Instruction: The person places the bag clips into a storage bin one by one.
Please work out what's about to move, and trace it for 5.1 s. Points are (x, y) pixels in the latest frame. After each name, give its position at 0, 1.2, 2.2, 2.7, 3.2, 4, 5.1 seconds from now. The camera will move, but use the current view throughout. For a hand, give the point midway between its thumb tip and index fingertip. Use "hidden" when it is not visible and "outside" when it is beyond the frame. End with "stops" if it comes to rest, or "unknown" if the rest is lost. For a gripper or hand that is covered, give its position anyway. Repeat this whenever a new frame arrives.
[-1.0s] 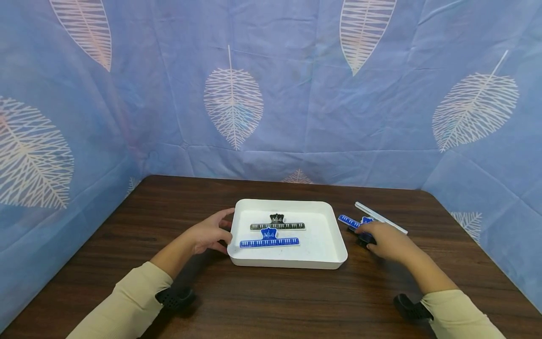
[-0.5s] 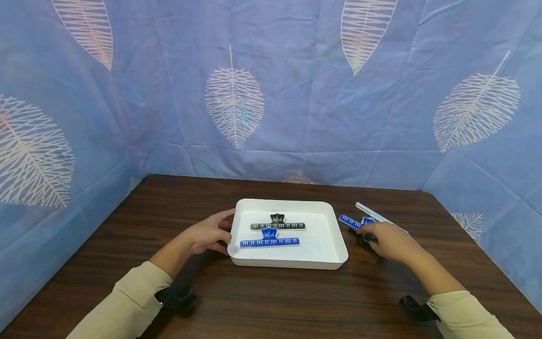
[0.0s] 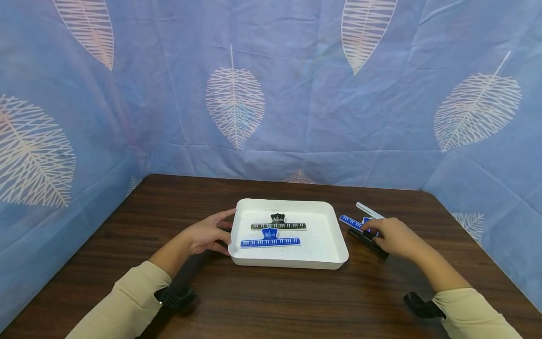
plain black bag clip: (368, 242) (370, 227) (336, 219) (323, 220) (316, 224) stops
right hand: (373, 234) (375, 218) (344, 210) (330, 210) (323, 215) stops

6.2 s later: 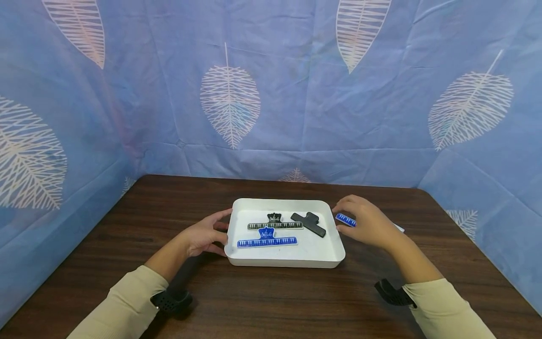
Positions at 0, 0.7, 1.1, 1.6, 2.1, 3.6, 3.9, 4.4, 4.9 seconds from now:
blue piano-key bag clip: (351, 222) (363, 225) (364, 226) (364, 226) (364, 226) (367, 227) (369, 226) (368, 225) (361, 224)
right hand: (342, 220) (358, 222) (366, 225) (366, 226) (365, 226) (368, 229) (371, 228) (370, 226) (361, 225)

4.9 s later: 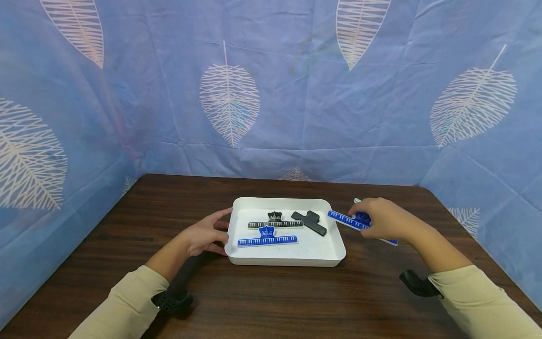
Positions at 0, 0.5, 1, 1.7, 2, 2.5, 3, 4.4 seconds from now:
blue piano-key bag clip: (361, 223) (347, 219) (326, 218) (309, 227) (305, 230) (302, 232) (304, 236) (308, 239)
right hand: (361, 224) (349, 220) (326, 220) (309, 230) (308, 232) (307, 236) (309, 237) (316, 231)

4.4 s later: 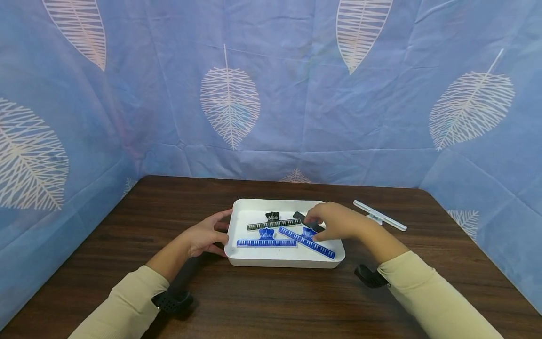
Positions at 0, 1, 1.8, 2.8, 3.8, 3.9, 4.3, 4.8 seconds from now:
right hand: (316, 232) (322, 229) (336, 222) (369, 215) (379, 210) (379, 211) (374, 215) (374, 219)

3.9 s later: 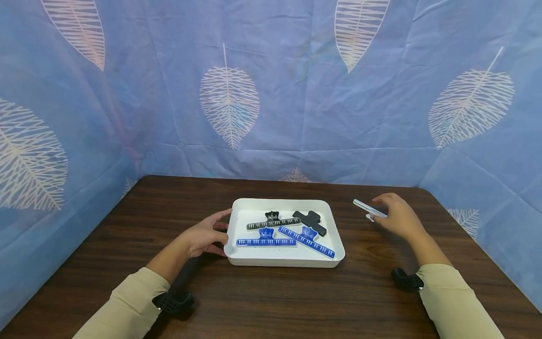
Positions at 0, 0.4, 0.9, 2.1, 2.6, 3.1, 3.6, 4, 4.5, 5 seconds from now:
white bag clip: (375, 213) (374, 213) (373, 214) (372, 215) (367, 214) (363, 213) (353, 210) (339, 209) (327, 207) (310, 207)
right hand: (379, 210) (374, 214) (374, 218) (375, 220) (371, 219) (366, 219) (356, 218) (342, 216) (330, 213) (312, 212)

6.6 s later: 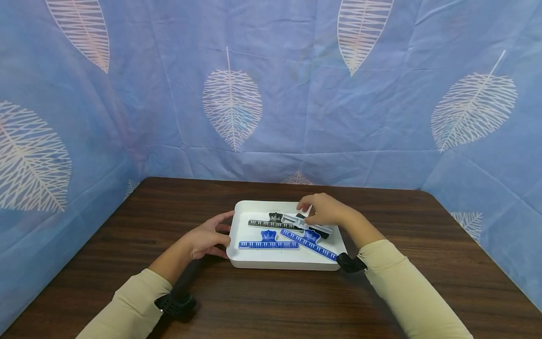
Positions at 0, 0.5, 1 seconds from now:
right hand: (307, 217) (316, 215) (326, 222)

